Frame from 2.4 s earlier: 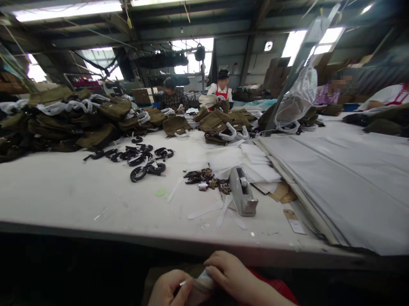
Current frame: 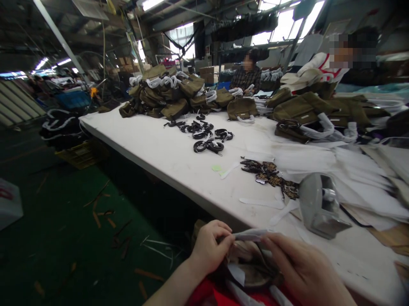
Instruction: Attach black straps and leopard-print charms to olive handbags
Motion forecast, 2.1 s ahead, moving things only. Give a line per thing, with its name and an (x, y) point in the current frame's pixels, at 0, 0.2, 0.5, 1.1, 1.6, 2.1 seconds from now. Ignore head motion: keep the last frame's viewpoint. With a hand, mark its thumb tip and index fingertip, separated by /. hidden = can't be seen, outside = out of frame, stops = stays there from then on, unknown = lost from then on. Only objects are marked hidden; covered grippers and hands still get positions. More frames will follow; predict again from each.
olive handbag with white-wrapped handles: (246, 259) (240, 259) stops
right hand: (262, 245)/(257, 249) (250, 252)/(249, 265) (248, 254)/(247, 266) (244, 254)/(249, 270) (242, 253)/(240, 262) (239, 251)/(234, 256)

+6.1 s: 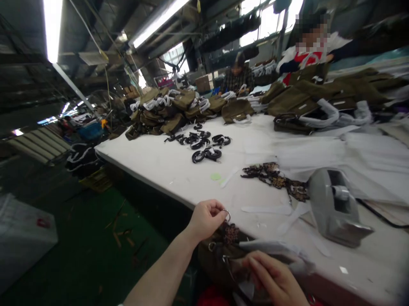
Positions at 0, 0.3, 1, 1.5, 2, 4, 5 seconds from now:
olive handbag with white-wrapped handles: (233, 265) (242, 279) (244, 279) (243, 279) (232, 269) (252, 244) (235, 262)
leopard-print charm: (231, 234) (233, 264) (237, 265) (234, 264) (188, 255) hidden hidden
coiled black strap: (213, 154) (213, 154) (213, 154) (213, 154) (213, 154) (229, 233) (213, 269)
left hand: (227, 213)/(227, 215) (232, 245)/(236, 247) (237, 249)/(241, 248) (234, 241)/(243, 256) (191, 228)/(197, 234) (217, 248)/(224, 242) (215, 236)/(213, 251)
right hand: (247, 258)/(242, 274) (243, 252)/(240, 262) (242, 257)/(241, 268) (246, 254)/(242, 255) (244, 254)/(239, 264) (243, 239)/(237, 242) (235, 259)/(230, 265)

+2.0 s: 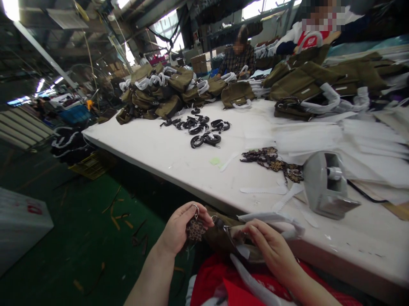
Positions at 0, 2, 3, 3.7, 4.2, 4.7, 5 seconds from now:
olive handbag with white-wrapped handles: (236, 240) (255, 218) (239, 234) (239, 234) (241, 232) (251, 236) (252, 233)
coiled black strap: (213, 139) (234, 209) (222, 240) (228, 247) (230, 246) (231, 242) (232, 242)
left hand: (197, 205)/(204, 211) (222, 223)/(228, 217) (221, 212)/(219, 225) (221, 222)/(224, 235) (226, 216)/(233, 229) (222, 205)/(228, 212) (224, 200)/(225, 210)
right hand: (249, 227)/(243, 235) (247, 214)/(240, 217) (240, 231)/(234, 236) (235, 232)/(240, 248) (235, 234)/(243, 250) (245, 221)/(241, 217) (248, 225)/(248, 217)

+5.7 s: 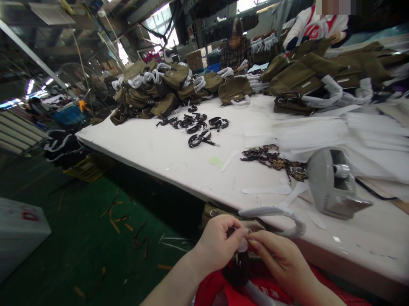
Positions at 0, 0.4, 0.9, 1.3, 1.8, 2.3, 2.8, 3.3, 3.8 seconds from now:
olive handbag with white-wrapped handles: (246, 234) (246, 235) (245, 235) (245, 234) (246, 237) (233, 234) (229, 249) (244, 249) (244, 249)
leopard-print charm: hidden hidden hidden hidden hidden hidden (203, 240) (240, 234) (246, 226)
coiled black strap: (236, 263) (236, 268) (235, 268) (237, 270) (225, 255) (224, 248) (226, 186) stops
left hand: (245, 230)/(245, 238) (244, 236)/(251, 242) (243, 239)/(251, 246) (243, 243)/(251, 253) (216, 220)/(220, 212) (201, 214)/(204, 209) (193, 199)/(209, 205) (238, 216)/(238, 203) (241, 215)/(244, 200)
right hand: (252, 242)/(246, 246) (251, 241)/(247, 249) (250, 242)/(250, 252) (249, 246)/(256, 261) (252, 240)/(254, 245) (245, 244)/(226, 235) (234, 233)/(229, 224) (233, 237)/(232, 228) (249, 220)/(244, 226)

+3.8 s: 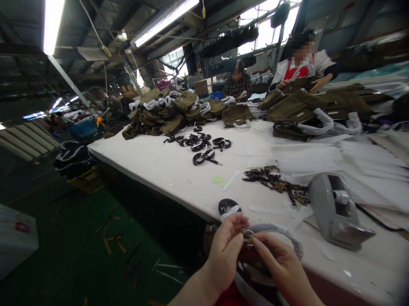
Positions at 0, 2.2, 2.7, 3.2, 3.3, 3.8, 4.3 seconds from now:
olive handbag with white-wrapped handles: (249, 268) hidden (259, 260) (261, 260) (262, 260) (269, 267) (273, 272)
leopard-print charm: (248, 247) outside (273, 263) (275, 265) (273, 264) (281, 263) (296, 267)
right hand: (251, 240)/(247, 247) outside (267, 249)/(270, 261) (271, 248)/(272, 261) (272, 248)/(274, 262) (282, 249)/(281, 265) (297, 253)/(286, 260)

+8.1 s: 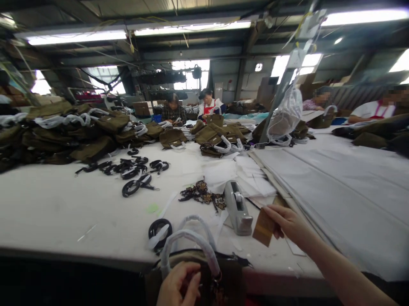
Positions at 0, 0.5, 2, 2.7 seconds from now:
olive handbag with white-wrapped handles: (201, 281) (188, 289) outside outside
brown paper hang tag: (265, 227) outside (169, 304) outside
left hand: (198, 272)/(201, 268) (166, 264)/(180, 265) (159, 282)/(170, 302) (129, 289)/outside
right hand: (261, 208)/(261, 219) outside (172, 296)/outside (170, 268)/(170, 273)

